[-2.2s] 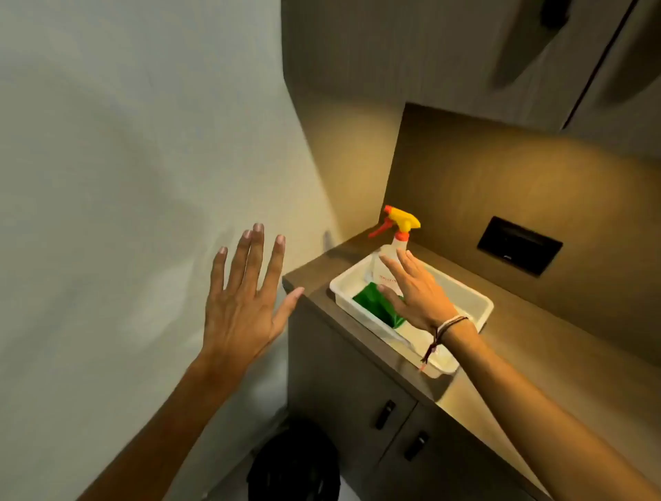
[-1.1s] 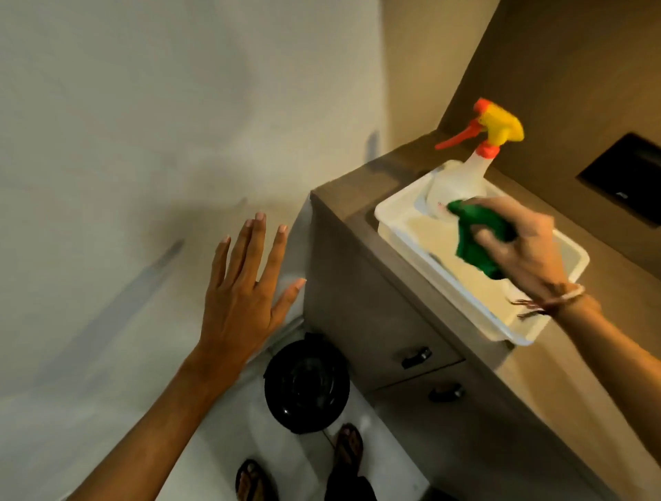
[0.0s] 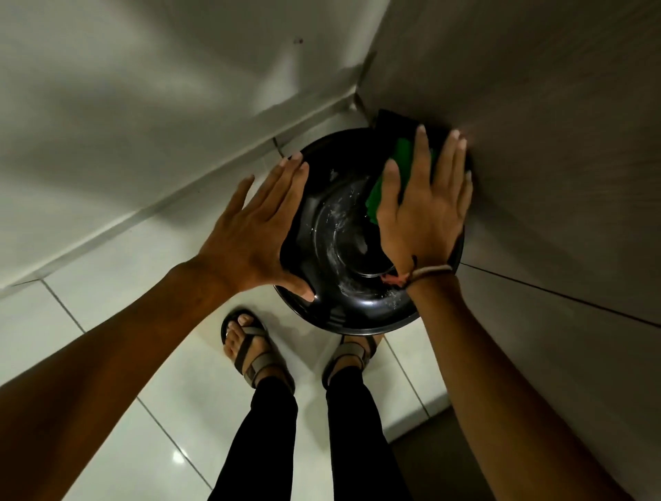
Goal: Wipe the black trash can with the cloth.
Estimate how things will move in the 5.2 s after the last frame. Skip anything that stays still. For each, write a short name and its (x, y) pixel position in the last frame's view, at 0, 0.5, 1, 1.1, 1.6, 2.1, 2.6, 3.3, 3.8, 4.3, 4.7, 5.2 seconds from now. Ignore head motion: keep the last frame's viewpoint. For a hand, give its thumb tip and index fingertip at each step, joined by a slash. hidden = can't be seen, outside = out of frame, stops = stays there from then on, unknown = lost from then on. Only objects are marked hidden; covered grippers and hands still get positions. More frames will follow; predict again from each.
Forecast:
green cloth: (403, 184) (406, 256) (422, 278) (424, 214) (418, 206) (421, 233) (408, 288) (421, 267) (420, 285) (402, 275) (343, 219) (353, 197)
left hand: (318, 300)/(303, 168) (321, 291)/(296, 173) (323, 291)/(298, 168) (324, 293)/(301, 170) (325, 293)/(303, 169) (326, 294)/(303, 168) (325, 296)/(303, 169) (326, 297)/(301, 170) (327, 299)/(301, 172) (328, 301)/(302, 171) (298, 265)/(278, 168) (384, 220)/(385, 172)
right hand: (394, 163)/(427, 132) (391, 249)/(415, 211) (405, 268)/(429, 229) (407, 205)/(437, 166) (403, 202)/(424, 149) (409, 230)/(449, 200) (408, 281)/(432, 241) (421, 268)/(461, 236) (417, 283)/(448, 241) (402, 282)/(440, 246) (382, 180)/(403, 140) (408, 198)/(406, 160)

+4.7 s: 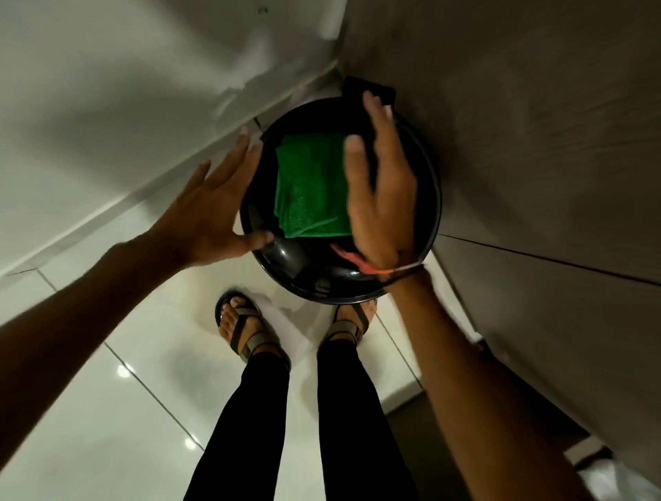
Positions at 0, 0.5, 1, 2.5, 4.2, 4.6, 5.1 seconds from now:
green cloth: (314, 186) (327, 167) (261, 173) (280, 275) (249, 199) (319, 119) (299, 240)
left hand: (275, 237)/(251, 140) (357, 189)/(357, 139) (254, 177)/(232, 143) (309, 297)/(259, 261) (240, 226)/(265, 203) (343, 132)/(344, 93) (297, 271)/(305, 218)
right hand: (349, 145)/(370, 104) (381, 165)/(378, 127) (378, 162)/(380, 125) (383, 162)/(384, 127) (374, 169)/(392, 130) (381, 166)/(394, 128) (370, 165)/(380, 139)

